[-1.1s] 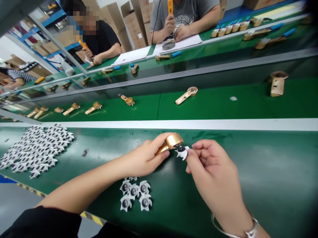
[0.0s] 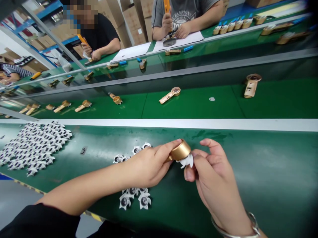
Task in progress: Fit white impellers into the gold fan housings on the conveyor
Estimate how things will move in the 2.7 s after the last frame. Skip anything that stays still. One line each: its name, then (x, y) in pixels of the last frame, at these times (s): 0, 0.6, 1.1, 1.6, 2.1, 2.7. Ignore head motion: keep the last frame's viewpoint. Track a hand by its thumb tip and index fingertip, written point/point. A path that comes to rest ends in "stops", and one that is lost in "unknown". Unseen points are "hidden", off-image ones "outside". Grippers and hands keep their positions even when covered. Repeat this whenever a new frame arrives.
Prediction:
gold fan housing: (179, 151) (181, 154) (160, 124) (127, 112) (100, 102) (100, 102)
gold fan housing: (170, 95) (170, 95) (170, 95) (170, 95) (143, 109) (148, 146)
white impeller: (186, 161) (186, 165) (167, 128) hidden hidden hidden
white impeller: (147, 147) (147, 147) (147, 147) (147, 147) (167, 145) (167, 152)
left hand: (168, 160)/(179, 141) (165, 161)/(179, 144) (155, 132)/(158, 117) (135, 100)/(131, 92) (149, 119)/(148, 115) (152, 154)/(160, 137)
right hand: (191, 153)/(199, 145) (192, 158)/(197, 148) (179, 148)/(175, 149) (153, 148)/(149, 147) (167, 143)/(168, 145) (171, 146)/(176, 144)

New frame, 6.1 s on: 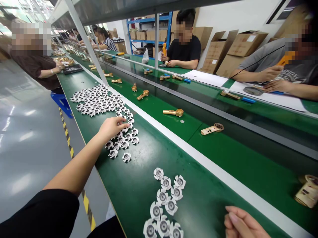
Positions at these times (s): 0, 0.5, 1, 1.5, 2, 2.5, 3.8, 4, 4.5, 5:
gold fan housing: (213, 129) (213, 129) (213, 129) (213, 129) (213, 129) (213, 129) outside hidden hidden hidden
bunch of white impellers: (123, 136) (128, 144) (134, 155) (143, 165) (164, 186) outside outside stops
white impeller: hidden hidden hidden hidden hidden hidden (286, 229) (306, 237) (295, 237) outside

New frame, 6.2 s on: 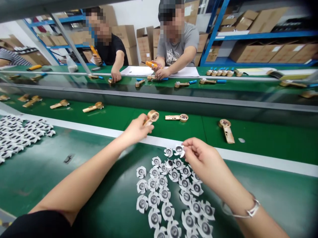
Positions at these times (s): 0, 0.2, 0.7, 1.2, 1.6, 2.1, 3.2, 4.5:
gold fan housing: (151, 118) (171, 138) (179, 151) (178, 150) (178, 150) (184, 157) (73, 110) (73, 110)
gold fan housing: (177, 117) (177, 117) (177, 117) (177, 117) (177, 117) (177, 117) (141, 112) (175, 152)
white impeller: (179, 151) (176, 152) (183, 156) (183, 156) (183, 158) (190, 162) hidden hidden
white impeller: hidden hidden hidden hidden hidden hidden (172, 154) (182, 159)
left hand: (151, 126)/(148, 123) (166, 149)/(167, 134) (167, 155)/(173, 136) (167, 158)/(173, 142) (169, 161)/(174, 145) (164, 161)/(178, 146) (142, 115)/(141, 110) (165, 157)/(174, 142)
right hand: (186, 148)/(184, 150) (184, 151)/(185, 147) (190, 153)/(195, 147) (188, 152)/(197, 141) (188, 153)/(197, 140) (189, 152)/(196, 139) (177, 150)/(175, 154) (186, 156)/(192, 141)

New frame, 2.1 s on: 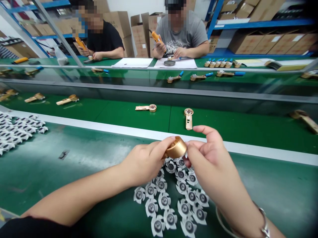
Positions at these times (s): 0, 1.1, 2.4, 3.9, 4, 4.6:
gold fan housing: (175, 148) (58, 102) stops
gold fan housing: (147, 108) (135, 106) (168, 144) hidden (95, 109) (95, 109)
gold fan housing: (189, 118) (189, 118) (189, 118) (189, 118) (127, 108) (172, 137)
white impeller: hidden (167, 147) (176, 151) hidden hidden hidden
white impeller: hidden hidden hidden (190, 158) (189, 158) (189, 150)
left hand: (159, 154)/(172, 139) (138, 109)/(136, 105) (159, 150)/(169, 135) (123, 111)/(118, 104) (132, 111)/(128, 105) (178, 149)/(165, 145)
right hand: (183, 144)/(191, 131) (173, 143)/(171, 147) (181, 148)/(187, 134) (194, 156)/(193, 160) (194, 156)/(196, 161) (195, 149)/(197, 149)

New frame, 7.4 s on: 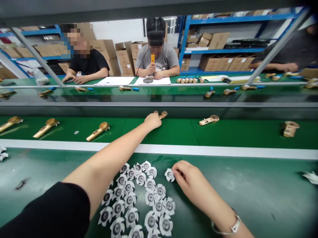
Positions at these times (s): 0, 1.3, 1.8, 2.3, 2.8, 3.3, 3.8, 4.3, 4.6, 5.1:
gold fan housing: (162, 116) (197, 162) (138, 122) (116, 121) stops
gold fan housing: (209, 120) (209, 120) (209, 120) (196, 117) (200, 148) (203, 157) (192, 161) (156, 125) (147, 120) (115, 123)
gold fan housing: (291, 128) (291, 128) (291, 128) (291, 128) (291, 128) (291, 128) (291, 128) (291, 128) (291, 128) (230, 123)
white impeller: (170, 175) (189, 169) hidden hidden hidden hidden hidden hidden hidden hidden
white impeller: hidden (162, 190) (162, 190) (178, 167) (194, 160) (194, 165) (188, 169) (149, 126) hidden hidden
left hand: (165, 121)/(161, 119) (168, 165)/(183, 155) (132, 127)/(130, 120) (187, 121)/(185, 116) (181, 154)/(191, 150) (169, 162)/(183, 151) (160, 164)/(178, 156) (143, 131)/(144, 121) (142, 121)/(140, 111) (220, 130)/(216, 128)
right hand: (176, 170)/(174, 177) (192, 160)/(193, 153) (173, 187)/(165, 185) (182, 169)/(180, 171) (196, 164)/(200, 160) (195, 166)/(200, 157) (190, 166)/(191, 156) (181, 190)/(173, 186) (176, 200)/(167, 204) (179, 197)/(167, 200)

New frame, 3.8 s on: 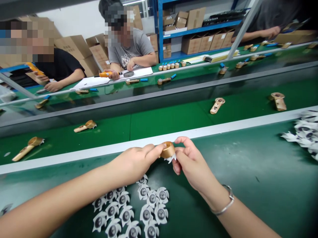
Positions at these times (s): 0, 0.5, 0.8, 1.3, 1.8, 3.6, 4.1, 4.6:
gold fan housing: (167, 151) (130, 120) (123, 117) (83, 128) stops
gold fan housing: (217, 105) (217, 105) (217, 105) (207, 103) (152, 129) (122, 122) (123, 116) (123, 116)
gold fan housing: (278, 101) (278, 101) (278, 101) (278, 101) (278, 101) (278, 101) (278, 101) (207, 112)
white impeller: (171, 158) (133, 123) hidden hidden hidden hidden hidden hidden
white impeller: hidden (162, 217) (162, 217) (162, 217) (162, 217) (162, 217) (170, 208) (188, 138)
left hand: (147, 158)/(163, 147) (127, 129)/(127, 119) (125, 119)/(121, 109) (204, 112)/(201, 110) (154, 137)/(154, 143) (120, 125)/(116, 118) (213, 110)/(206, 110) (184, 124)/(182, 120)
right hand: (174, 154)/(176, 143) (170, 178)/(163, 177) (167, 189)/(160, 195) (171, 185)/(159, 191) (167, 185)/(167, 193) (174, 203)/(164, 213) (175, 201)/(171, 207) (193, 139)/(188, 137)

